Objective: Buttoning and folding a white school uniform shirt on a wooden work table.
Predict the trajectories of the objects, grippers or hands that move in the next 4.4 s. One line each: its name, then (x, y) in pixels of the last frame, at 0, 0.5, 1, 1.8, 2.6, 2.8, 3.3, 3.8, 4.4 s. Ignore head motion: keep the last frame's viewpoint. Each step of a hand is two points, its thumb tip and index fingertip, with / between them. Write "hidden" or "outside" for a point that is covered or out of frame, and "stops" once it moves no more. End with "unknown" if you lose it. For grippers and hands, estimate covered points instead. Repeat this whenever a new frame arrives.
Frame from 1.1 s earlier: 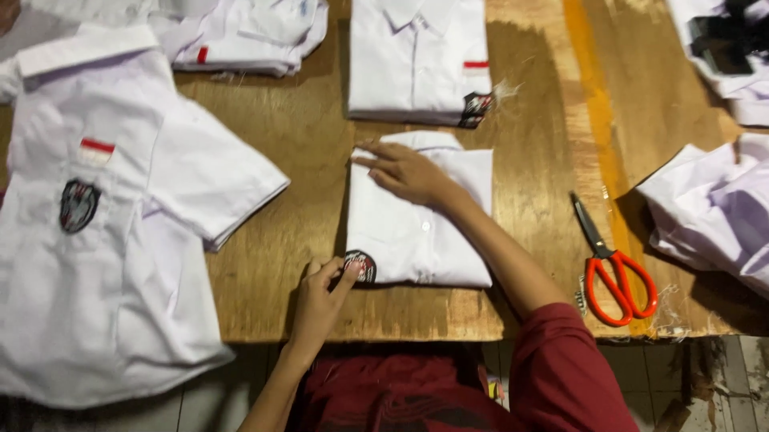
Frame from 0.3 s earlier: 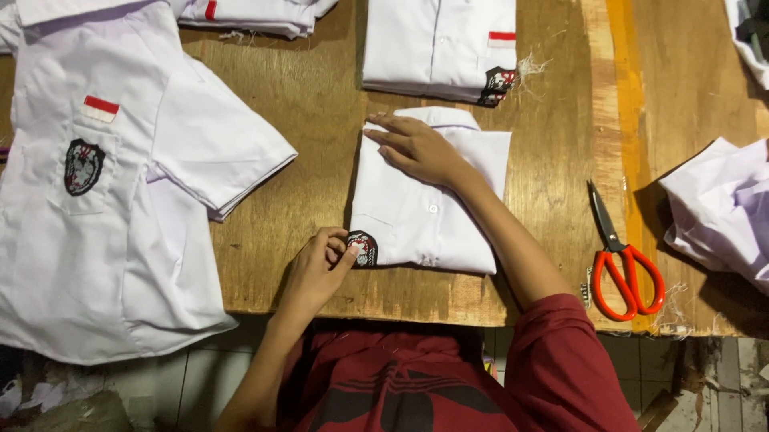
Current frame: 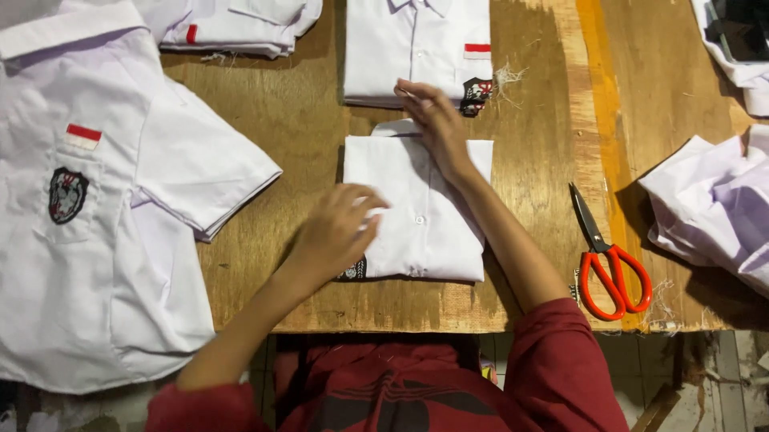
folded white school uniform shirt: (416, 204) (416, 204) (416, 201) (412, 202) (414, 197) (414, 197) (414, 197) (414, 197) (399, 189)
left hand: (379, 216)/(383, 205) (451, 176)/(468, 146) (449, 178)/(467, 148) (447, 178)/(465, 148) (415, 220)/(410, 173) (416, 221)/(410, 174) (410, 179)/(403, 135) (363, 183)/(343, 144) (393, 168)/(399, 142)
right hand: (423, 105)/(407, 88) (499, 232)/(490, 224) (490, 267)/(492, 249) (480, 279)/(491, 252) (426, 203)/(438, 168) (425, 205)/(437, 170) (413, 174)/(423, 136) (436, 186)/(436, 148) (438, 166)/(429, 140)

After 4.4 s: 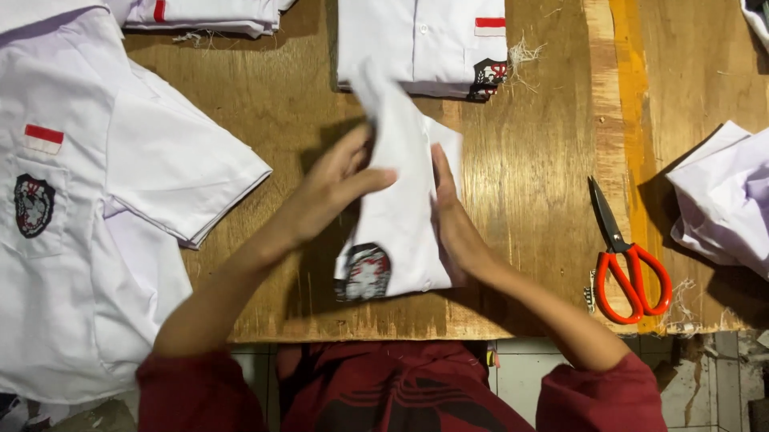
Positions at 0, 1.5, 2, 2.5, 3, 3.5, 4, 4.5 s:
folded white school uniform shirt: (402, 198) (425, 202) (425, 199) (426, 193) (423, 191) (423, 193) stops
left hand: (397, 182)/(402, 147) (357, 121)/(361, 120) (363, 131)/(359, 127) (366, 132)/(365, 121) (362, 140)/(361, 122) (397, 146)/(393, 114) (418, 187)/(423, 142) (358, 158)/(333, 187)
right hand: (448, 175)/(436, 138) (500, 130)/(503, 131) (499, 132)/(501, 127) (494, 134)/(507, 129) (490, 142)/(505, 125) (495, 127)/(501, 118) (416, 185)/(420, 141) (494, 162)/(508, 181)

